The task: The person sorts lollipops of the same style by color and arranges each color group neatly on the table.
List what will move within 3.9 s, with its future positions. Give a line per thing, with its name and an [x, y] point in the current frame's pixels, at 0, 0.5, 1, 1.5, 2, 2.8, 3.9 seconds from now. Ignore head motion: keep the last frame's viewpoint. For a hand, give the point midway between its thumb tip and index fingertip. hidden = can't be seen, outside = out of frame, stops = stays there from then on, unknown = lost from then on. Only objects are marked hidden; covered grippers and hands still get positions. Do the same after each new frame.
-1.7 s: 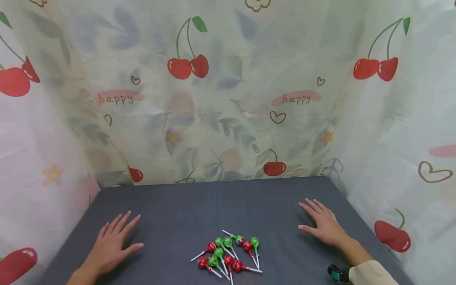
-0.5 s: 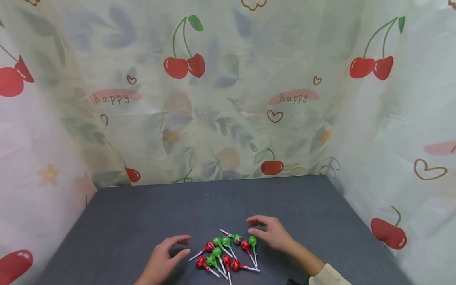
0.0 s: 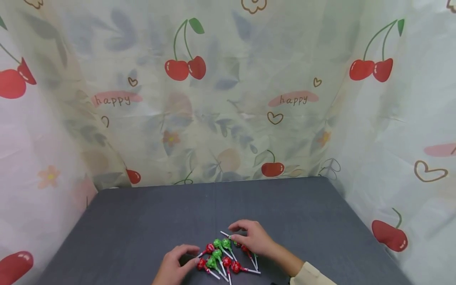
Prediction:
red lollipop: [204, 266] [204, 266] [205, 266] [203, 267] [193, 253] [175, 223] [172, 216]
left hand: [202, 250] [206, 252] [207, 256] [206, 258] [196, 245] [178, 214] [177, 209]
right hand: [230, 230] [215, 233] [208, 241] [209, 246] stops

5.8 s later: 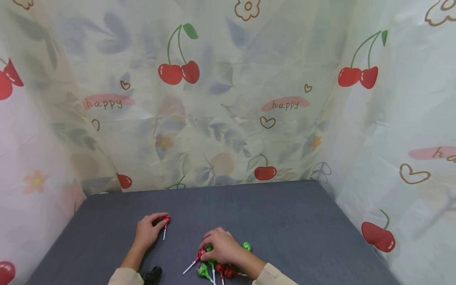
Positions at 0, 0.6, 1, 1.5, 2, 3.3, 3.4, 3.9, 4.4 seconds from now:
red lollipop: [200, 255] [197, 252] [196, 244] [198, 237] [202, 230] [198, 221] stops
right hand: [201, 251] [200, 248] [199, 241] [200, 234] [201, 224] [198, 216] stops

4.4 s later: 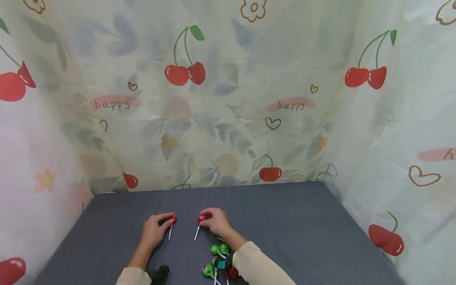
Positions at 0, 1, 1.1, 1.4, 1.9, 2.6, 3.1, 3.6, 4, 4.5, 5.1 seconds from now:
red lollipop: [201, 222] [193, 222] [192, 222] [189, 222] [185, 221] [181, 221] stops
right hand: [201, 217] [195, 216] [194, 217] [191, 217] [187, 215] [183, 214] [183, 215] [185, 215] [189, 220] [194, 226] [214, 228]

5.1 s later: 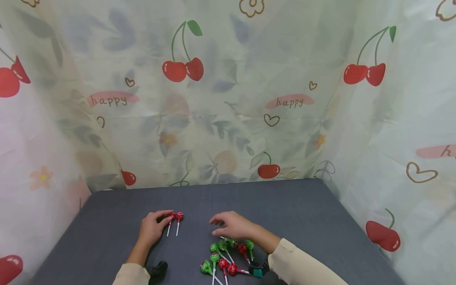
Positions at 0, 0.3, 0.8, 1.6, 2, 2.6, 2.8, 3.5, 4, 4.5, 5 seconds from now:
red lollipop: [244, 251] [244, 251] [244, 251] [244, 251] [243, 250] [243, 248] [242, 246] [237, 226] [237, 216] [236, 208] [233, 208]
right hand: [212, 225] [222, 228] [231, 232] [235, 241] [236, 243] [237, 239] [236, 237] [233, 221] [233, 211] [233, 203] [231, 202]

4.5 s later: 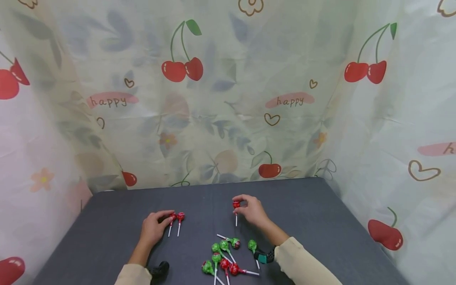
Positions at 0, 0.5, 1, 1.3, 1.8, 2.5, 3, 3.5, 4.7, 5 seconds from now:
red lollipop: [237, 208] [234, 208] [227, 208] [222, 208] [212, 208] [200, 215] [194, 217] [191, 220] stops
right hand: [234, 203] [232, 202] [225, 203] [220, 203] [211, 204] [200, 207] [194, 210] [190, 213] stops

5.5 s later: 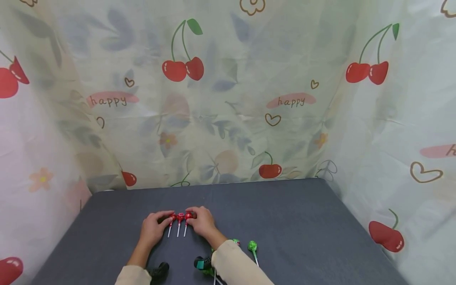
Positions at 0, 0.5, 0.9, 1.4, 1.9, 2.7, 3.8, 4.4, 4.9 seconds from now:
right hand: [189, 213] [188, 212] [189, 213] [189, 213] [188, 212] [190, 211] [208, 218] [219, 241] [221, 260]

